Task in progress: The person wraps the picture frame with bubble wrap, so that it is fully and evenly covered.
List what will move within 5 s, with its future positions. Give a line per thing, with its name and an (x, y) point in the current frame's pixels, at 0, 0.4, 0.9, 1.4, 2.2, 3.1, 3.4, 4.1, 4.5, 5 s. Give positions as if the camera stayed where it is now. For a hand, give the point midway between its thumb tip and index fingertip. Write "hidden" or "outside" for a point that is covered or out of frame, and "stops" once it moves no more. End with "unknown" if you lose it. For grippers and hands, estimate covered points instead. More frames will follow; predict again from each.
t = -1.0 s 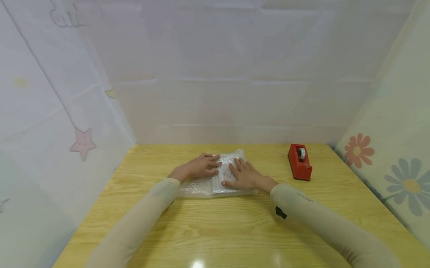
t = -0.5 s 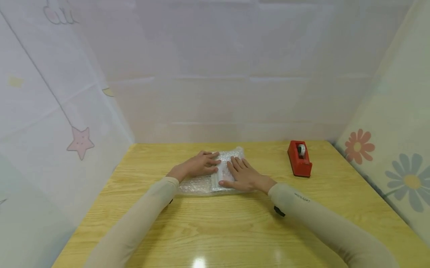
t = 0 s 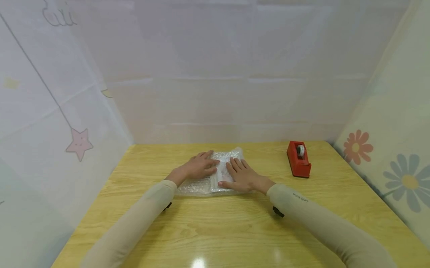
clear bubble wrap sheet: (214, 179) (212, 177) (212, 177) (208, 177) (209, 174) (220, 174) (223, 174) (231, 175) stops
left hand: (212, 165) (202, 161) (186, 169) (180, 175) (183, 167) (202, 161) (210, 160) (221, 171) (222, 173) (220, 166)

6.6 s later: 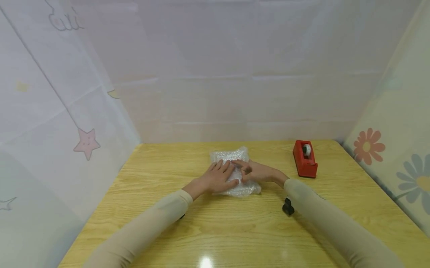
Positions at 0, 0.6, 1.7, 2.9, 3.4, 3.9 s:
right hand: (237, 181) (246, 169) (305, 164) (303, 162) (309, 159) (308, 161)

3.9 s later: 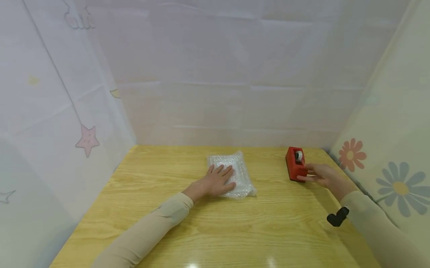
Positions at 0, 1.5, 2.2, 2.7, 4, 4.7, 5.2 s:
strip of clear tape: hidden (302, 172) (302, 173) (302, 173) (301, 180) (272, 172) (237, 168)
right hand: (300, 166) (300, 175) (294, 178) (295, 177) (294, 183) (267, 172) (233, 170)

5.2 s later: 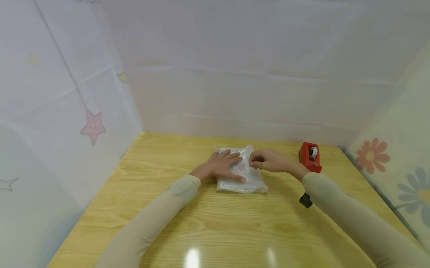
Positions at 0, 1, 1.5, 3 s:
strip of clear tape: (251, 165) (237, 168) (238, 167) hidden
right hand: (245, 166) (234, 170) (234, 170) unknown

